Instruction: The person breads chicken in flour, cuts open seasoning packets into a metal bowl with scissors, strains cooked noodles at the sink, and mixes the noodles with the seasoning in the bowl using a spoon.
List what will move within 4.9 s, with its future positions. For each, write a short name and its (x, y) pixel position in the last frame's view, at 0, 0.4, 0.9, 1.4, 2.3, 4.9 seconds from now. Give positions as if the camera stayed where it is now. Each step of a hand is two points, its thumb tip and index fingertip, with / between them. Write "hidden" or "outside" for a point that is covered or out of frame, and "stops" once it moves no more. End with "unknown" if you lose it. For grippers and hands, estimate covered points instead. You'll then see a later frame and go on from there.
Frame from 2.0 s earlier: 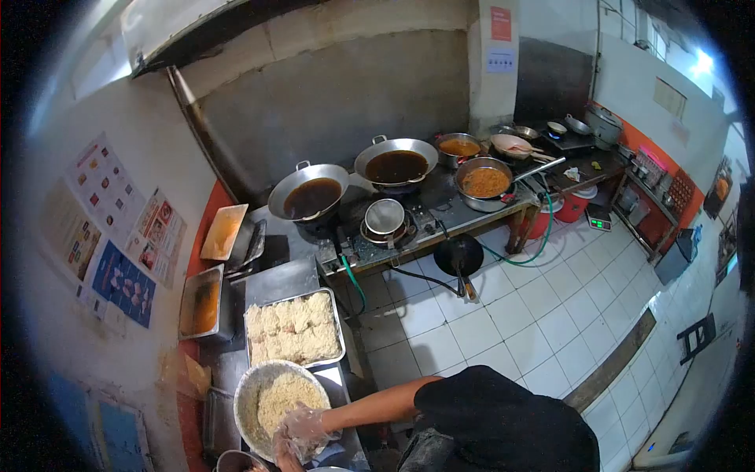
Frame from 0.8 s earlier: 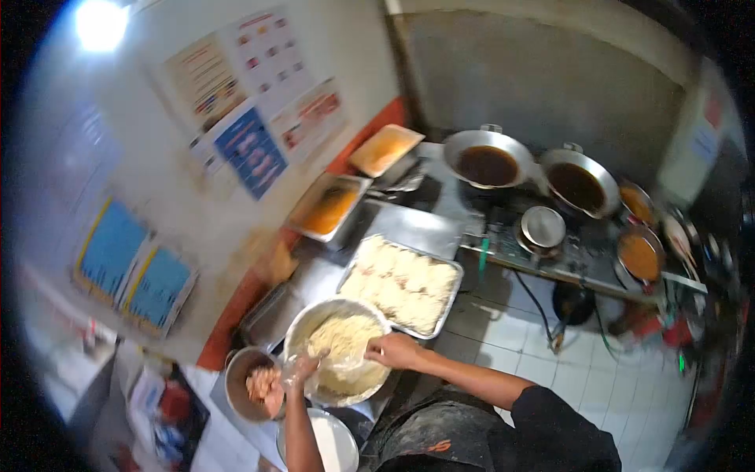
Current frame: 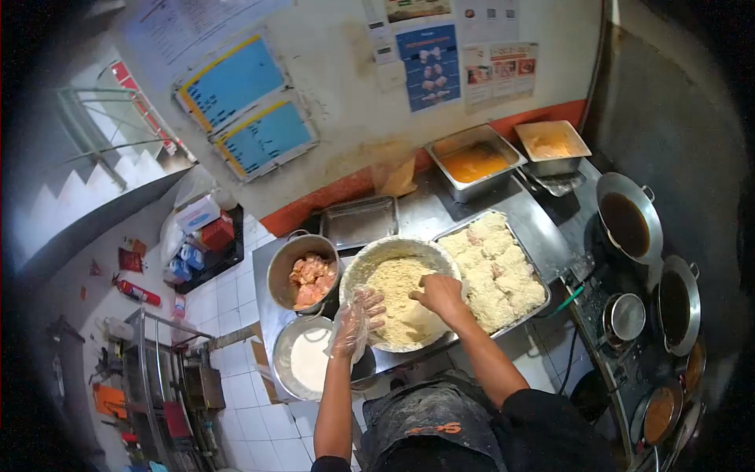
left hand: (358, 292)/(373, 290) (356, 295)/(384, 291) (353, 309)/(379, 296) unknown
right hand: (409, 299)/(426, 287) (397, 288)/(397, 291) (381, 285)/(384, 286) (379, 301)/(389, 307) (362, 290)/(362, 287) unknown

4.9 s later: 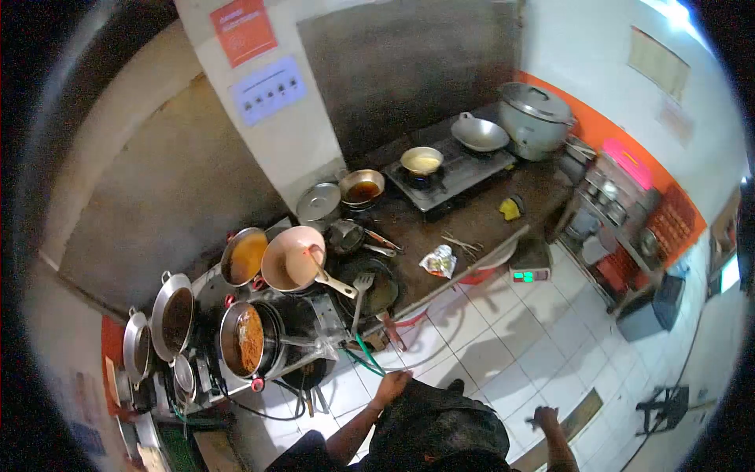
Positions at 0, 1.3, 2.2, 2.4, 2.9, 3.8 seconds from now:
wire mesh strainer with wooden handle: hidden (386, 191) (423, 155) stops
left hand: (409, 371)/(410, 368) (464, 336)/(461, 343) (478, 317)/(477, 322) (478, 316)/(476, 320) (476, 307)/(474, 311) (471, 300)/(470, 304)
right hand: (523, 422)/(536, 409) (425, 195)/(416, 191) (446, 155)/(444, 155) (446, 147)/(445, 148) stops

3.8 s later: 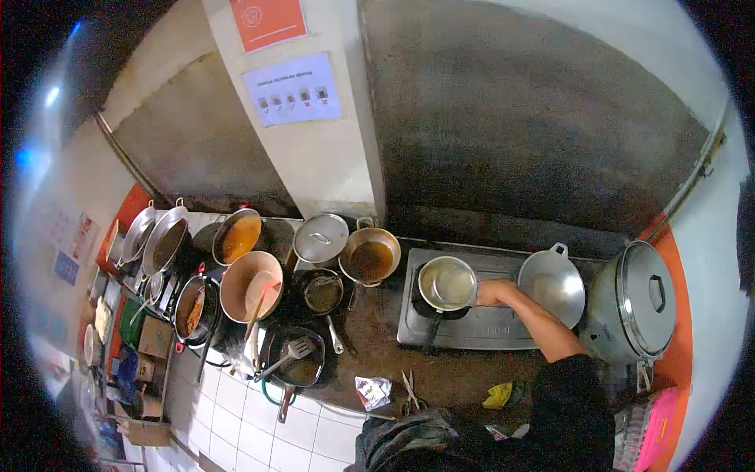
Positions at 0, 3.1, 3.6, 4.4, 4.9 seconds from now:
left hand: (354, 446)/(355, 445) outside outside unknown
right hand: (476, 298)/(476, 292) outside unknown

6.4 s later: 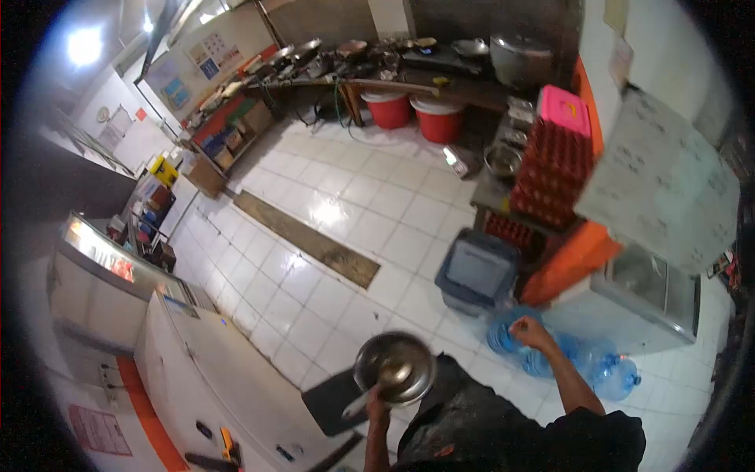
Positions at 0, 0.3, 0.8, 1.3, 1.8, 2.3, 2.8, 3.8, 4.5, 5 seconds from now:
steel mixing bowl: (395, 368) (277, 350) (284, 174) (335, 107) (407, 75) (422, 73) stops
serving spoon with pink handle: (377, 388) (286, 369) (273, 191) (324, 116) (397, 78) (418, 70) stops
kitchen scissors: hidden hidden (403, 79) (403, 79) (403, 79) (403, 79) (403, 79) (400, 79) (404, 57) (418, 55)
silver and yellow seasoning packet: hidden hidden hidden hidden hidden hidden (386, 74) (382, 61) (398, 65) (409, 61)
left hand: (376, 383)/(384, 379) (285, 366)/(291, 363) (276, 186)/(282, 190) (324, 115)/(329, 118) (395, 76)/(397, 78) (400, 82)/(399, 84) (383, 73)/(383, 74) (382, 60)/(382, 61) (398, 64)/(398, 65) (398, 60)/(404, 68)
right hand: (508, 326)/(511, 324) (370, 243)/(367, 239) (443, 264)/(443, 268) (409, 146)/(410, 148) (423, 105)/(424, 105) (442, 83)/(443, 80) (412, 70)/(414, 72) (400, 81)/(403, 78) (398, 59)/(402, 60) (413, 58)/(416, 58)

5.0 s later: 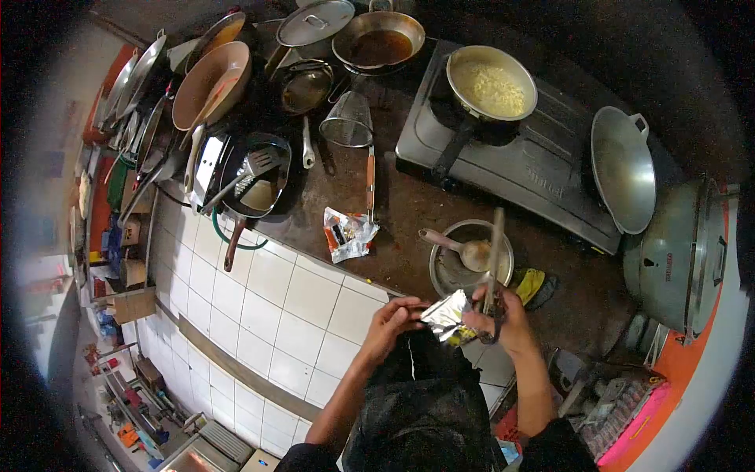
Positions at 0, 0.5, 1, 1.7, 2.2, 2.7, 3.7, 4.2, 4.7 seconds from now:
kitchen scissors: (492, 287) (492, 291) (478, 329) (425, 314) (403, 300) (395, 293) (408, 268) stops
silver and yellow seasoning packet: (448, 316) (462, 306) (429, 286) (300, 284) (308, 279) (331, 284) (486, 279) (480, 281) (463, 282)
left hand: (401, 306)/(417, 294) (448, 302)/(449, 292) (431, 285)/(423, 268) (383, 287)/(375, 264) (387, 287)/(387, 273) (362, 287)/(363, 281) (459, 279)/(467, 270) (403, 276)/(403, 267) (341, 238)/(330, 220)
right hand: (466, 308)/(475, 290) (489, 315)/(492, 295) (478, 354)/(494, 319) (422, 344)/(438, 306) (397, 321)/(413, 288) (394, 299)/(409, 282) (476, 285)/(478, 269) (482, 279)/(481, 274) (482, 281)/(482, 274)

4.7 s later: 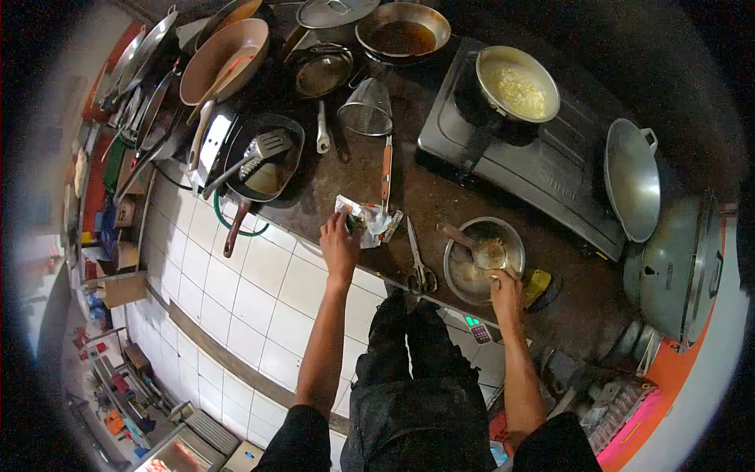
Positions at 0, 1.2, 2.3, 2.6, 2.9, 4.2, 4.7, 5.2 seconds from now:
kitchen scissors: (419, 263) (419, 265) (469, 301) (474, 305) (476, 305) (466, 302) (439, 299) (416, 267)
silver and yellow seasoning packet: (497, 276) (368, 251) stops
clear sachet of oil and sauce: (349, 221) (362, 267) (404, 290) (410, 293) (412, 293) (417, 302) (421, 308) (356, 289)
left hand: (354, 228)/(344, 208) (356, 277)/(346, 266) (402, 281)/(406, 274) (407, 284)/(411, 281) (411, 285)/(415, 279) (425, 305)/(432, 292) (422, 304)/(429, 292) (367, 293)/(364, 288)
right hand: (494, 279)/(494, 272) (423, 287)/(426, 264) (490, 334)/(490, 290) (498, 339)/(497, 295) (500, 340)/(499, 294) (501, 330)/(491, 291) (470, 330)/(463, 283) (411, 289)/(423, 265)

